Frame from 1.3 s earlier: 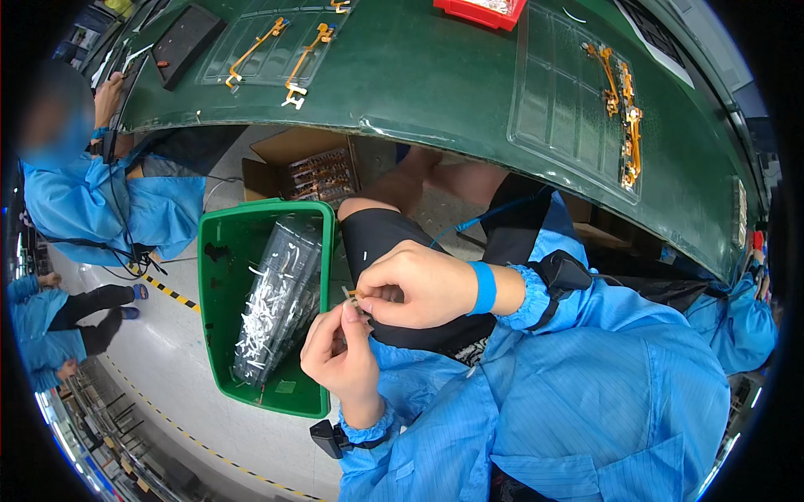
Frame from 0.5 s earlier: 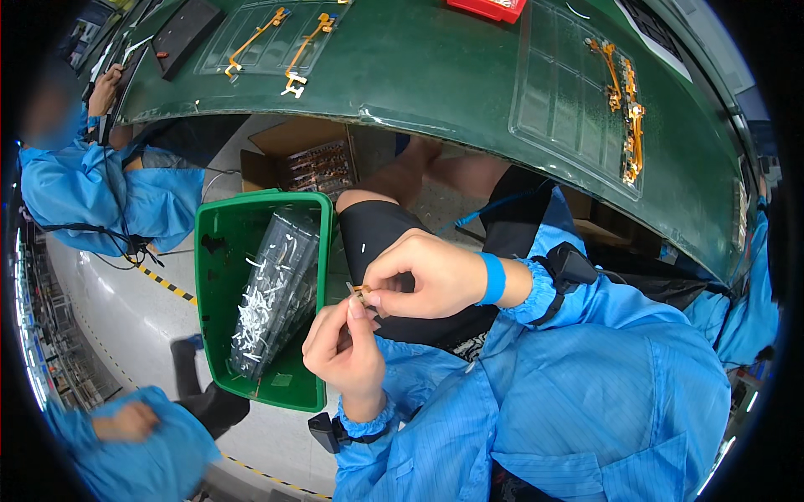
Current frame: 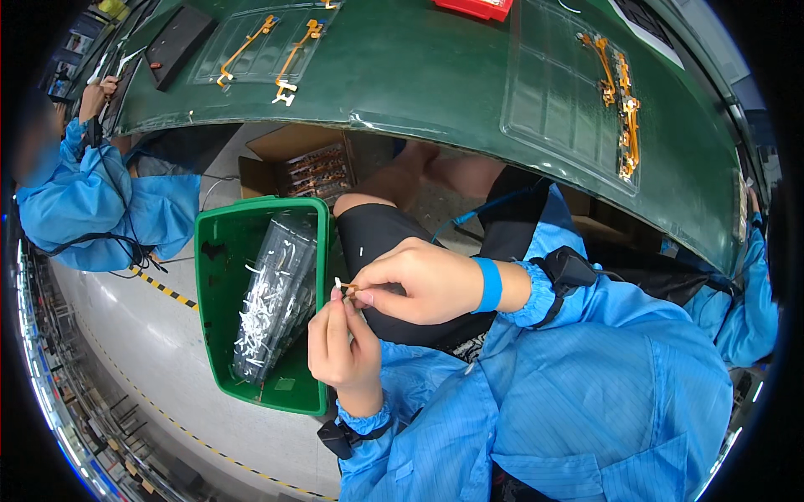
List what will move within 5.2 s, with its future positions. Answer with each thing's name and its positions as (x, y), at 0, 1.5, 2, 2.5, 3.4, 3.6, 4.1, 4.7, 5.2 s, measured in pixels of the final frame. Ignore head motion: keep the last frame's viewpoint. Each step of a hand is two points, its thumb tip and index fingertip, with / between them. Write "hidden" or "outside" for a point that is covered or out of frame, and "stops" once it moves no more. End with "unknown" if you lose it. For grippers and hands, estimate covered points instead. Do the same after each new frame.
orange flex cable: (350, 290) (352, 241) (356, 243) (173, 131) (204, 83) (226, 29) hidden hidden hidden
orange flex cable: (604, 67) (604, 67) (604, 67) (604, 67) (604, 67) (604, 67) (604, 67) (602, 68) (584, 60)
left hand: (340, 297)/(334, 287) (274, 366)/(282, 382) (321, 266)/(336, 245) (167, 123)/(173, 121) (203, 69)/(205, 59) (211, 28)/(214, 27) (600, 116)/(606, 96) (593, 101)/(588, 87) (590, 65)/(570, 60)
right hand: (370, 300)/(363, 298) (359, 258)/(342, 263) (370, 260)/(351, 251) (369, 231)/(361, 218) (418, 254)/(413, 250) (462, 261)/(459, 254) (610, 160)/(621, 133) stops

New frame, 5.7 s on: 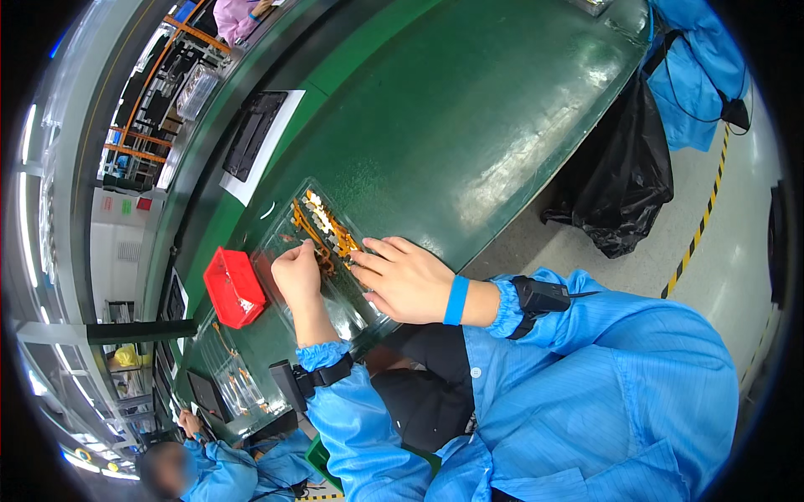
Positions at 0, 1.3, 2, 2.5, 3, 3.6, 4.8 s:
orange flex cable: (310, 248) (332, 472) (351, 490) stops
left hand: (308, 239)/(310, 250) (356, 478)/(356, 472) (368, 482)/(364, 486) (371, 484)/(368, 488) (378, 498)/(369, 500) (372, 483)/(369, 487) (370, 485)/(371, 483)
right hand: (372, 296)/(358, 267) (332, 451)/(340, 457) (358, 483)/(368, 482) (363, 482)/(373, 480) (357, 476)/(369, 477) (358, 482)/(367, 480) (356, 475)/(362, 476)

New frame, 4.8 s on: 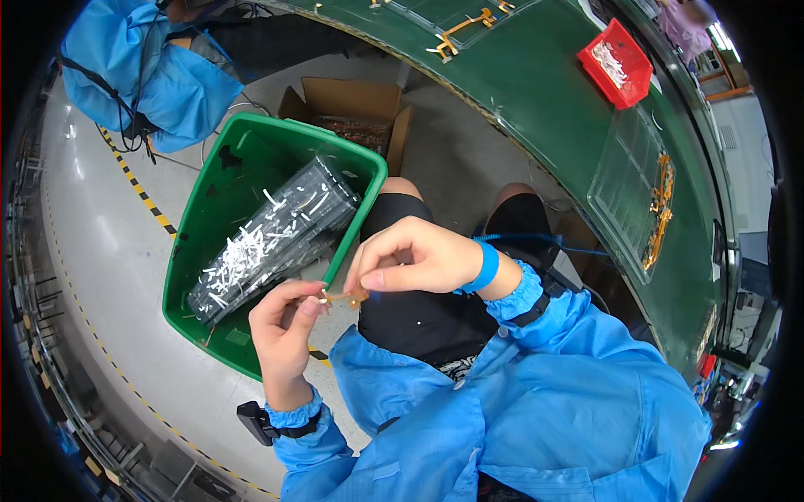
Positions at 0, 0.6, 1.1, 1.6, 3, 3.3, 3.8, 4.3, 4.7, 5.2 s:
orange flex cable: (339, 297) (351, 290) (327, 274) (335, 273) (346, 271) (348, 265) (340, 267) (335, 262) (357, 263) (360, 264)
left hand: (316, 301)/(317, 296) (345, 294)/(342, 279) (234, 293)/(225, 284) (300, 280)/(322, 269) (342, 284)/(341, 272) (346, 277)/(344, 267) (275, 278)/(266, 265) (306, 280)/(314, 274) (341, 275)/(348, 270) (356, 279)/(358, 271)
right hand: (365, 279)/(352, 286) (368, 296)/(359, 291) (366, 277)/(358, 278) (377, 277)/(367, 278) (362, 269)/(350, 268) (365, 276)/(354, 270) (362, 272)/(350, 265) (355, 270)/(340, 264) (372, 280)/(357, 277) (376, 282)/(381, 282)

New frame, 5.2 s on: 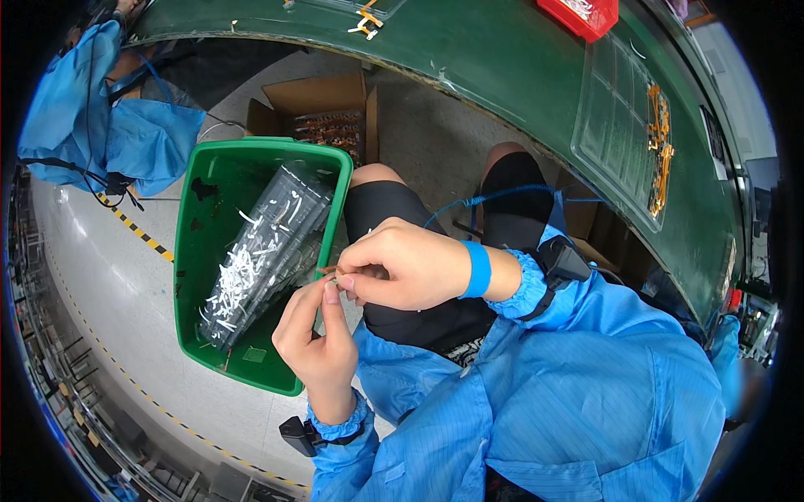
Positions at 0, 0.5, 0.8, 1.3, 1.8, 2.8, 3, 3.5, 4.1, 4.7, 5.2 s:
orange flex cable: (330, 271) (337, 279) (334, 268) (335, 276) (332, 273) (273, 104) (239, 15) outside outside outside hidden
left hand: (330, 286)/(332, 277) (330, 289)/(335, 283) (327, 280)/(332, 277) (335, 284)/(327, 270) (280, 292)/(278, 281) (247, 92)/(260, 85) (226, 13)/(239, 12) outside outside (638, 147)/(640, 131) (639, 139)/(634, 126)
right hand: (348, 287)/(356, 285) (356, 294)/(368, 293) (349, 285)/(351, 288) (358, 290)/(355, 285) (351, 287)/(340, 284) (375, 196)/(359, 160) (395, 190)/(382, 162) (413, 209)/(398, 186) (503, 239)/(496, 212) (638, 198)/(652, 175) (638, 197)/(653, 175)

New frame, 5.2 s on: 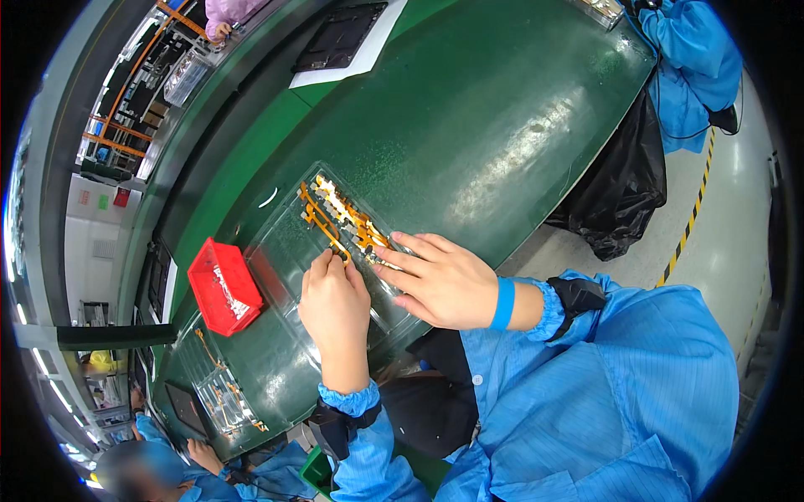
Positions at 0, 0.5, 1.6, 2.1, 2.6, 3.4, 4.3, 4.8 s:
orange flex cable: (324, 227) (321, 228) (324, 480) outside outside outside outside outside
left hand: (349, 265)/(338, 262) (344, 267)/(341, 265) outside/(311, 501) outside outside outside outside (395, 501)/outside
right hand: (402, 299)/(383, 267) (399, 299)/(383, 267) (355, 468)/(336, 464) outside (373, 498)/outside outside (380, 497)/(380, 497) (378, 497)/(378, 497)

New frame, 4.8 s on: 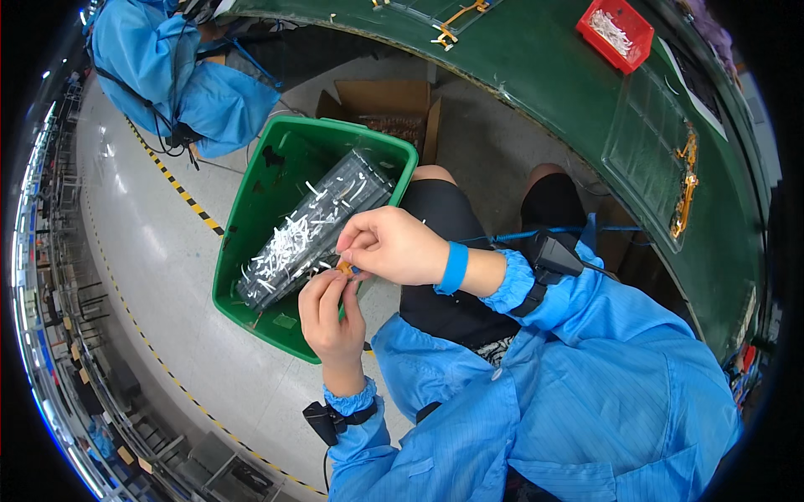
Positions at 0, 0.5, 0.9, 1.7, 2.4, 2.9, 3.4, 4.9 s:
orange flex cable: (345, 269) (358, 276) (364, 272) (385, 274) (372, 261) (369, 263) (388, 281) (375, 252)
left hand: (348, 282)/(342, 277) (359, 287)/(350, 285) (299, 278)/(287, 272) (380, 276)/(371, 262) (317, 274)/(313, 268) (328, 262)/(344, 250) (374, 268)/(369, 255) (341, 268)/(349, 264)
right hand: (350, 254)/(345, 253) (361, 264)/(356, 263) (367, 265)/(362, 262) (397, 271)/(395, 278) (403, 261)/(396, 261) (404, 253)/(398, 261) (403, 273)/(400, 275) (397, 254)/(388, 257)

